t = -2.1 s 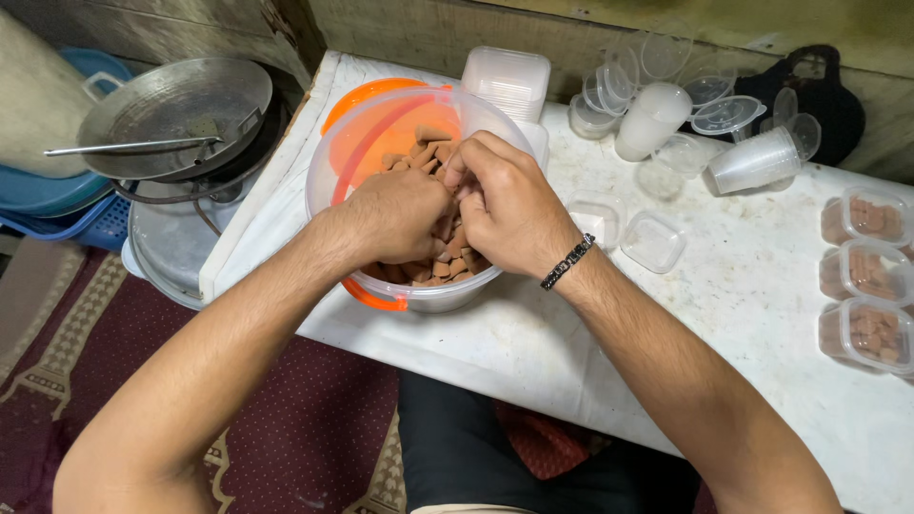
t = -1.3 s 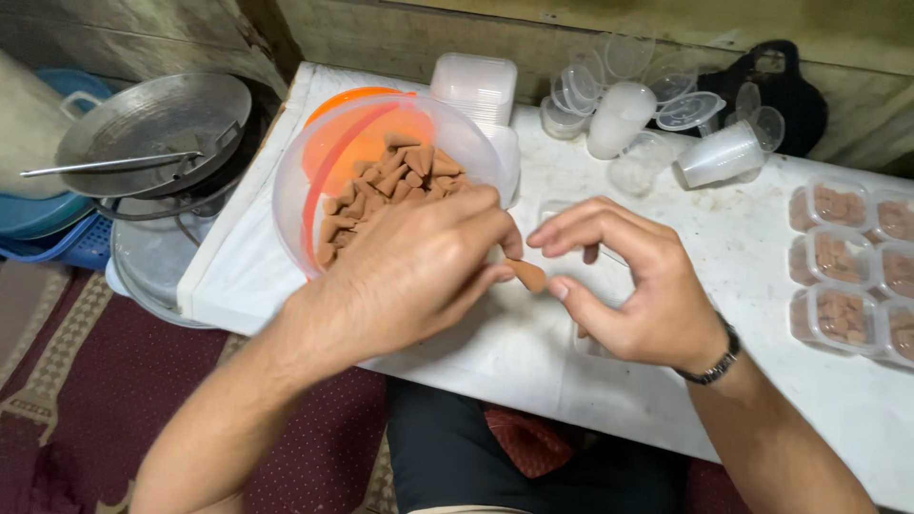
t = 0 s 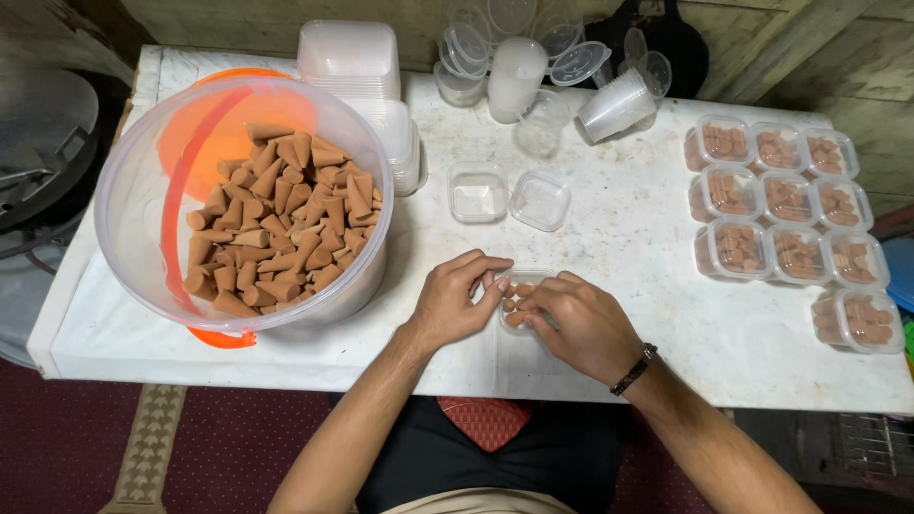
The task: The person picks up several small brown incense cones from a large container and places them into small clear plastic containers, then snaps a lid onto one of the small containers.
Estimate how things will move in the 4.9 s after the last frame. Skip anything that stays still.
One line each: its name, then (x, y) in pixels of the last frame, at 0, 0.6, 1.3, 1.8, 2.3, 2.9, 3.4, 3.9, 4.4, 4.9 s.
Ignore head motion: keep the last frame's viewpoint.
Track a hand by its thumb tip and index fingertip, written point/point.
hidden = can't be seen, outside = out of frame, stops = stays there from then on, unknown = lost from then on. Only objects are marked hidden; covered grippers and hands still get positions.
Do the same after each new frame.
left hand: (503, 279)/(513, 265) (502, 279)/(512, 268) (504, 279)/(512, 268) (504, 279)/(512, 267) (503, 279)/(513, 267) (504, 280)/(512, 268) (503, 280)/(511, 268) (499, 276)/(508, 263) (268, 311)/(284, 300) (286, 265)/(286, 250)
right hand: (529, 318)/(525, 313) (524, 324)/(525, 317) (526, 320)/(523, 317) (522, 321)/(522, 316) (538, 320)/(537, 316) (526, 319)/(534, 311) (526, 318)/(535, 307) (532, 325)/(541, 310) (362, 231)/(359, 231) (278, 172)/(254, 128)

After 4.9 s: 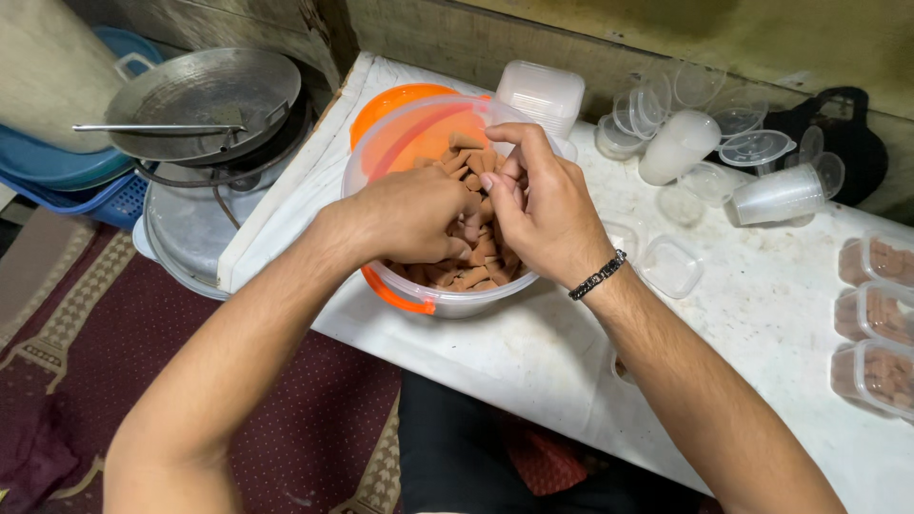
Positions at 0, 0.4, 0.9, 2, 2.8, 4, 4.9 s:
brown incense cone: hidden hidden hidden (698, 362) (671, 371) (659, 365) (658, 365)
left hand: (460, 254)/(460, 242) (489, 264)/(480, 247) (462, 215)/(461, 207) (691, 371)/(700, 347) (631, 332)/(643, 317) stops
right hand: (493, 178)/(491, 139) (482, 188)/(491, 137) (578, 154)/(570, 123) (728, 383)/(696, 378) (670, 382)/(676, 387) (666, 386)/(669, 388) (685, 372)/(689, 379)

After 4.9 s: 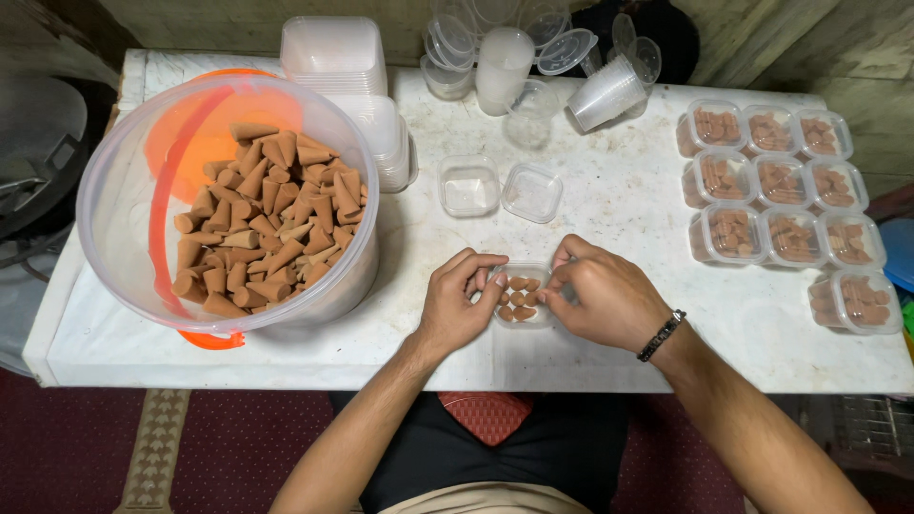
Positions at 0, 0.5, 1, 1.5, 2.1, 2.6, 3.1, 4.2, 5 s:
brown incense cone: hidden hidden hidden hidden hidden hidden hidden (306, 276) (547, 303)
left hand: (501, 275)/(508, 260) (441, 315)/(446, 292) (213, 229)/(229, 217) (267, 304)/(278, 287) (273, 295)/(268, 275) (214, 242)/(204, 249) (249, 261)/(232, 235) (298, 294)/(319, 251) (508, 289)/(510, 240)
right hand: (555, 299)/(562, 303) (475, 277)/(464, 270) (262, 181)/(244, 176) (270, 185)/(249, 177) (272, 187)/(249, 174) (269, 174)/(241, 160) (273, 177)/(244, 159) (360, 187)/(346, 171) (565, 310)/(565, 301)

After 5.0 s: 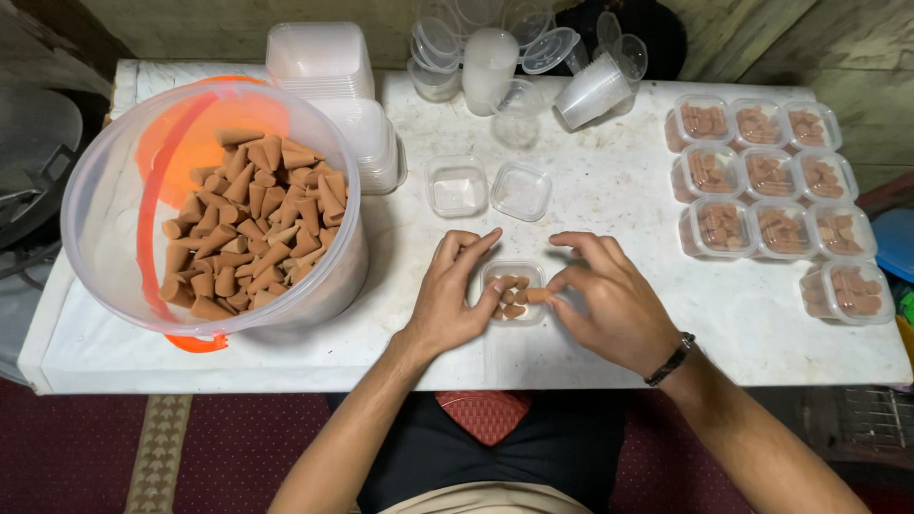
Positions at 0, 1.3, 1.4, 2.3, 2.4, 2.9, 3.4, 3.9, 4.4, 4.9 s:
brown incense cone: (536, 296) (522, 308) (525, 310) (524, 311) (524, 311) hidden hidden hidden hidden hidden
left hand: (498, 283)/(499, 234) (508, 305)/(507, 238) (497, 298)/(499, 233) (486, 297)/(481, 235) (486, 302)/(482, 242) (260, 290)/(239, 222) (204, 222)/(198, 207) (229, 236)/(219, 212) (233, 238)/(223, 216) (385, 269)/(352, 257)
right hand: (555, 302)/(554, 293) (534, 313)/(536, 310) (542, 306)/(541, 304) (546, 285)/(539, 278) (539, 275)/(529, 262) (343, 213)/(331, 208) (232, 182)/(207, 173) (249, 192)/(225, 177) (246, 191)/(225, 176) (441, 243)/(437, 223)

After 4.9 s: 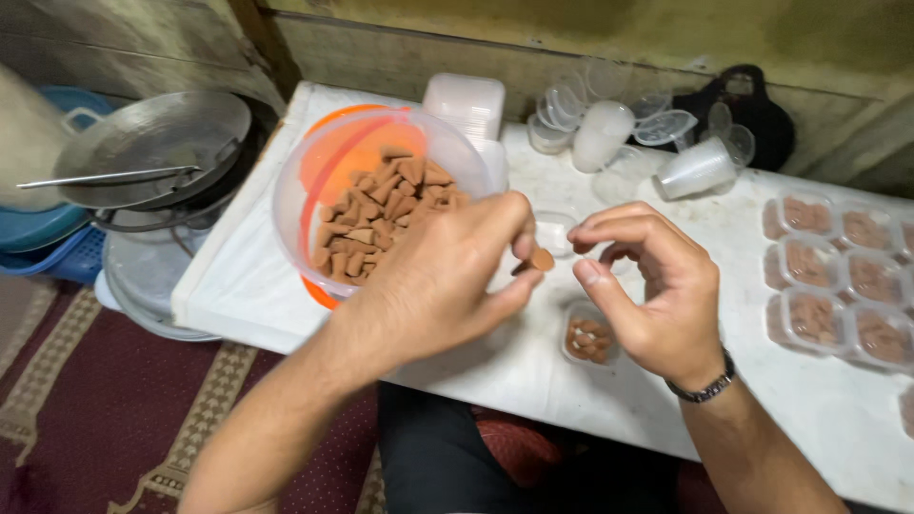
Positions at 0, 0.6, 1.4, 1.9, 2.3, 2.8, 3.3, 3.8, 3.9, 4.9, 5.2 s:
brown incense cone: (538, 260) (638, 341) (599, 346) (598, 346) (598, 344) (598, 350) (595, 352) (595, 351) (594, 350) (590, 349) hidden
left hand: (533, 270)/(516, 253) (631, 349)/(623, 336) (575, 311)/(577, 306) stops
right hand: (580, 260)/(580, 243) (652, 345)/(647, 341) (604, 368)/(595, 353) (610, 351)/(604, 349) (608, 350)/(608, 351) (613, 360)/(611, 358) (607, 363)/(605, 361) (610, 361)/(605, 358) (608, 360)/(602, 357) (618, 370)/(600, 364) (623, 367)/(612, 363)

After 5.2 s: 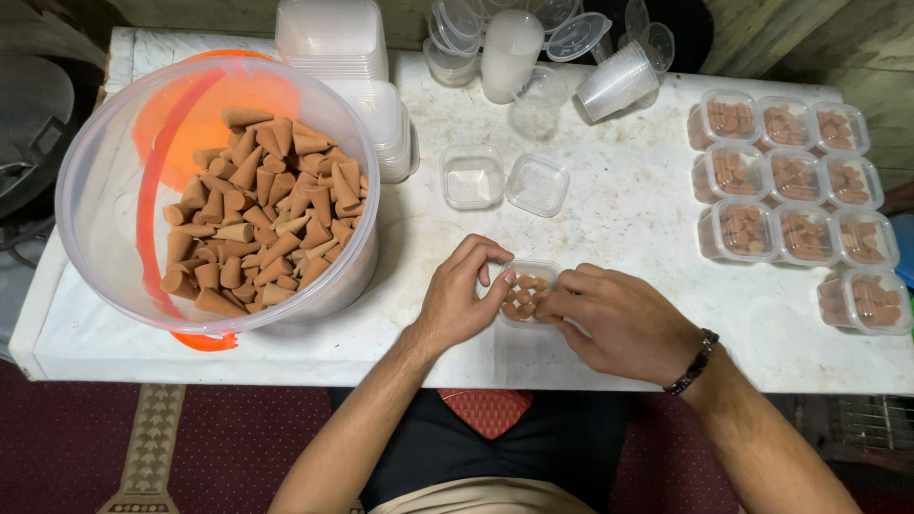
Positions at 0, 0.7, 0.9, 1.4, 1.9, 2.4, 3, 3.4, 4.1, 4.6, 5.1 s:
brown incense cone: hidden hidden hidden hidden hidden hidden hidden hidden (268, 157) (569, 299) (550, 297)
left hand: (507, 274)/(509, 261) (504, 273)/(510, 260) (503, 273)/(508, 260) (504, 271)/(507, 256) (397, 315)/(392, 287) (249, 217)/(242, 208) (306, 196)/(293, 171) (310, 204)/(288, 185) (285, 195)/(281, 152) (561, 320)/(579, 276) (532, 282)/(537, 217)
right hand: (565, 324)/(553, 323) (535, 297)/(540, 295) (535, 296)/(539, 292) (543, 294)/(535, 275) (440, 250)/(433, 232) (257, 138)/(222, 115) (280, 143)/(249, 112) (283, 140)/(250, 105) (380, 98)/(371, 56) (607, 272)/(609, 245) (568, 296)/(563, 295)

